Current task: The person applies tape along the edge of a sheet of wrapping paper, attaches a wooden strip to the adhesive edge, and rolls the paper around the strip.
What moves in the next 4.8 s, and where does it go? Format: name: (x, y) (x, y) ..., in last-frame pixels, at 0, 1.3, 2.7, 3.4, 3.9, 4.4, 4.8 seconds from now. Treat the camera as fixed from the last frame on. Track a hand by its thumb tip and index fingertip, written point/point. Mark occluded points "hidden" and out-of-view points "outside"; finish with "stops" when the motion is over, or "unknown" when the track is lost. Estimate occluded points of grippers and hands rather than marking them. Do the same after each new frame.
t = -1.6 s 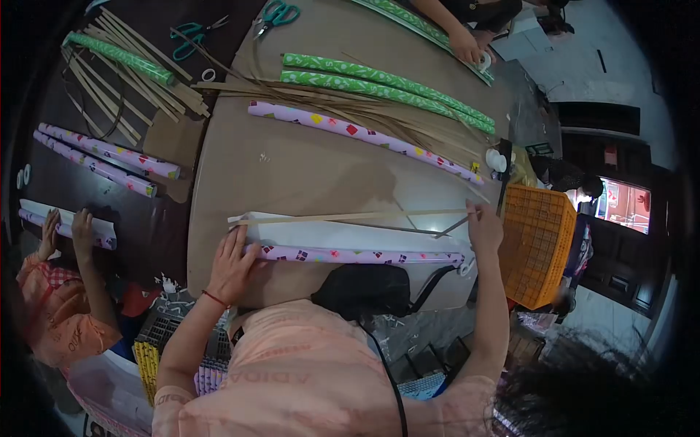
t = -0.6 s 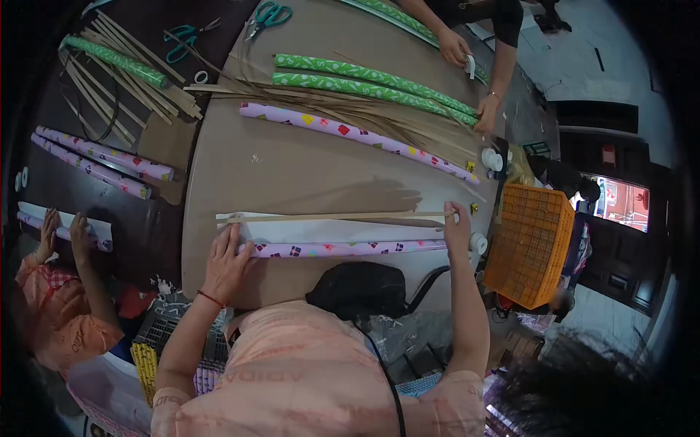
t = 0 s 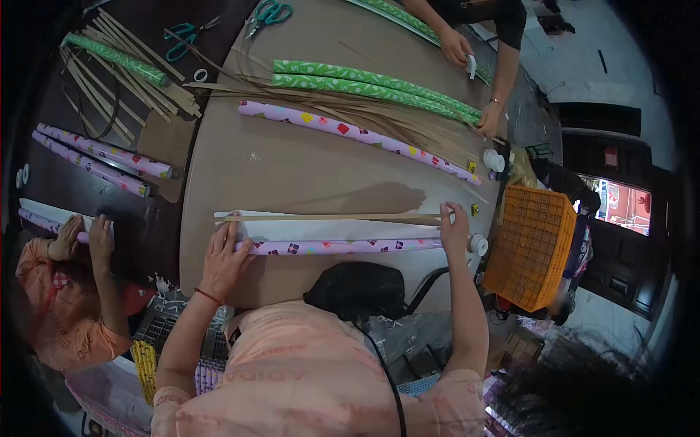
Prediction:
long thin tan strip: (328, 217) (340, 230) (324, 240) (317, 237) (316, 226) (319, 219) (327, 217)
left hand: (250, 256)/(246, 242) (250, 258)/(248, 244) (238, 259)/(235, 242) (215, 215)/(212, 208) (212, 211)/(209, 204) stops
right hand: (441, 206)/(447, 205) (480, 251)/(476, 245) (269, 231)/(271, 226) (268, 234)/(273, 227) (285, 228)/(288, 227) (300, 223)/(304, 221) (319, 221)/(324, 219)

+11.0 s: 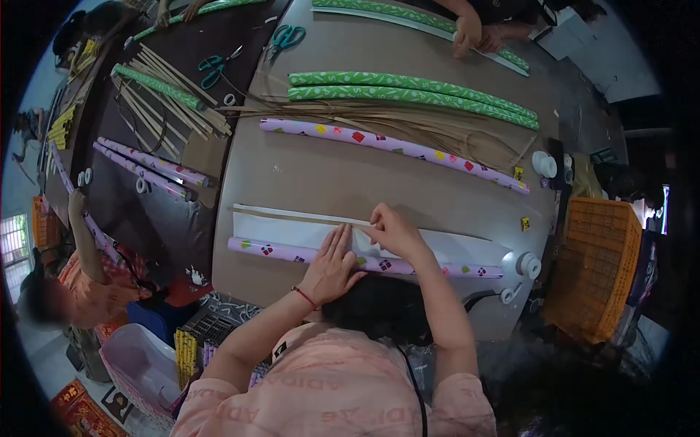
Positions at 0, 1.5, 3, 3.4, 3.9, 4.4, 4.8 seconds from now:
long thin tan strip: (366, 227) (384, 228) (393, 227) (383, 227) (390, 228) stops
right hand: (366, 229)/(376, 225) (489, 247)/(490, 246) (488, 242)/(489, 243) stops

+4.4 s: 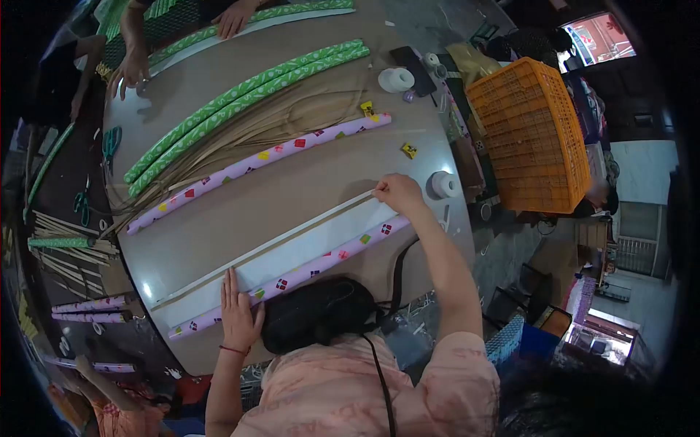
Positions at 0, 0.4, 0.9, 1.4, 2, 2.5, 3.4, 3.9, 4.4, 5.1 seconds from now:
long thin tan strip: (265, 248) (265, 247) (264, 249) (267, 249) (286, 240) (301, 233) (266, 248) (252, 255) (244, 260) (253, 249)
left hand: (258, 304)/(247, 301) (259, 304)/(247, 302) (258, 304)/(248, 302) (258, 304)/(247, 301) (300, 272)/(292, 268) (373, 244)/(364, 224) (338, 275)/(315, 240) (300, 291)/(274, 255) (231, 318)/(206, 290) unknown
right hand: (374, 195)/(380, 192) (374, 194)/(380, 191) (374, 194)/(380, 192) (377, 193)/(389, 188) (384, 191)/(393, 186) (393, 187)/(401, 180) (347, 247)/(342, 216) (342, 250)/(336, 216) stops

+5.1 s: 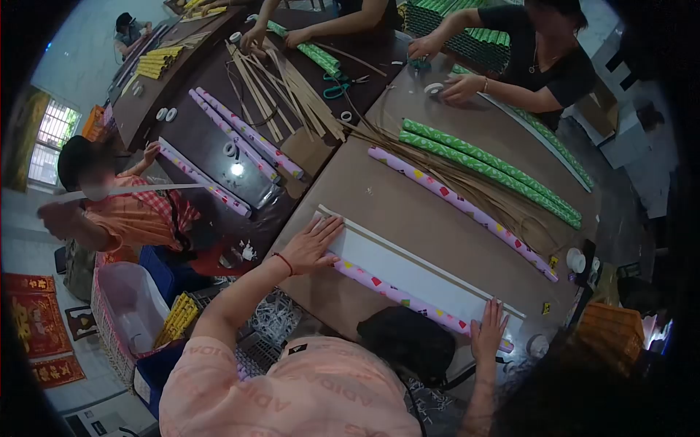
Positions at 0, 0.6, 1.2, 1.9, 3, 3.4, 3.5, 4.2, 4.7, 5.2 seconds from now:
long thin tan strip: (421, 263) (416, 262) (409, 256) (399, 250) stops
right hand: (473, 323)/(490, 301) (474, 322)/(489, 301) (477, 313)/(488, 296) (330, 217)/(331, 209) (328, 213)/(330, 208) (322, 213)/(326, 206) (318, 212)/(323, 204) (320, 212)/(323, 203) (326, 213)/(328, 207) (326, 214)/(328, 207)

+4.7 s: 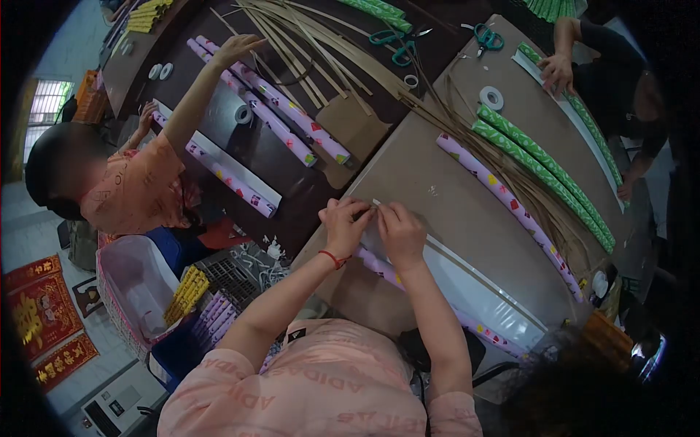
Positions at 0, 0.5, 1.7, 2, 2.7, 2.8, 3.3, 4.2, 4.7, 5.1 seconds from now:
right hand: (380, 215)/(383, 208) (380, 216)/(384, 208) (377, 207)/(382, 205) (381, 207)/(385, 204) (382, 207)/(386, 203) (382, 207)/(386, 203) (383, 207)/(388, 205) (389, 209)/(394, 210) stops

